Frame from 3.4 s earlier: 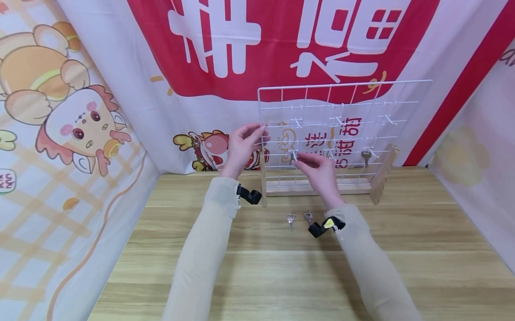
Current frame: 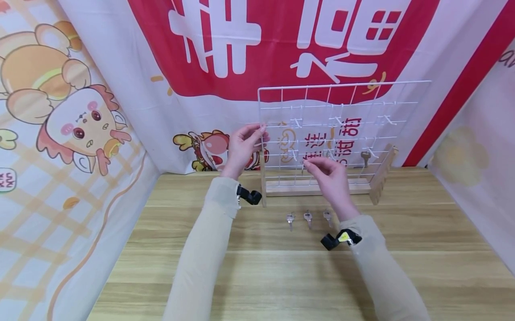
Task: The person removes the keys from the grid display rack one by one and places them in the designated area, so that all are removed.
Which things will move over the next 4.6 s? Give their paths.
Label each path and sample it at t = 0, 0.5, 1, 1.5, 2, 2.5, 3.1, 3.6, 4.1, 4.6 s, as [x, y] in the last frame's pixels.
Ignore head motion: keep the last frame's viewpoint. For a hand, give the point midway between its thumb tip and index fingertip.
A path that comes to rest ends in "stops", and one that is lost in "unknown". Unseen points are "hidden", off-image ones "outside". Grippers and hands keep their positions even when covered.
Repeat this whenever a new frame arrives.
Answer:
silver key: [304, 168] [310, 173] [320, 185] [331, 194] [337, 198] [343, 204] [346, 214] stops
right hand: [301, 161] [309, 166] [320, 176] [332, 185] [339, 189] [344, 195] [346, 203] [340, 205] stops

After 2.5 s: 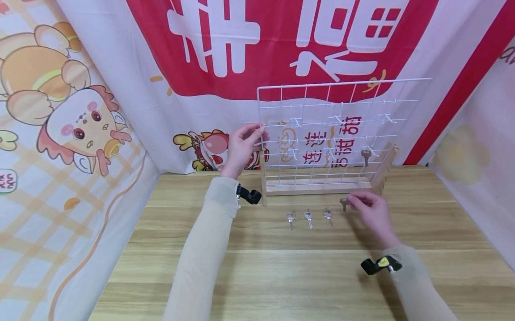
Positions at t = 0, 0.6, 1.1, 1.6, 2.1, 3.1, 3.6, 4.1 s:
silver key: [344, 203] [347, 213] stops
right hand: [344, 194] [346, 202] [341, 203] [339, 206] [341, 206] [348, 194] [347, 172] [334, 156]

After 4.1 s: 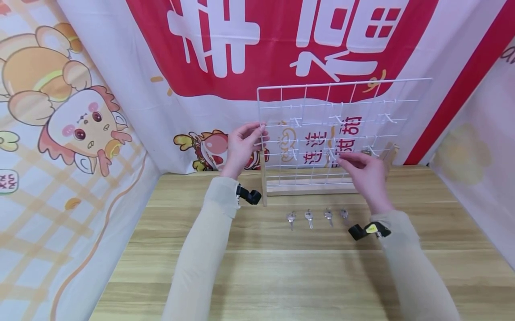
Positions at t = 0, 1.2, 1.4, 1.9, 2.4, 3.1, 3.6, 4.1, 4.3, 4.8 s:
silver key: [330, 157] [331, 157] [331, 157] [333, 159] [336, 163] [339, 166] [343, 173] [348, 180] [350, 186] [358, 198]
right hand: [335, 156] [328, 154] [329, 154] [331, 156] [333, 158] [338, 160] [345, 164] [350, 171] [352, 175] [358, 189]

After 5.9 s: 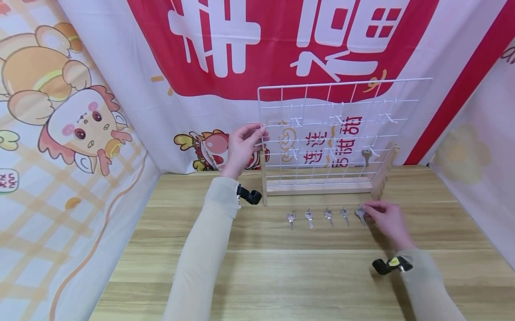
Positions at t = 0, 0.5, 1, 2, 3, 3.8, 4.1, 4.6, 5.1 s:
right hand: [358, 204] [357, 205] [357, 206] [364, 199] [369, 156] [365, 149] stops

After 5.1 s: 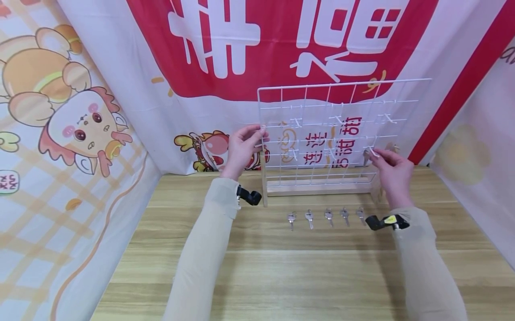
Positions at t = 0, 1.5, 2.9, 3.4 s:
silver key: [368, 157] [380, 174] [377, 214] [373, 214]
right hand: [368, 150] [382, 166] [374, 206] [371, 206]

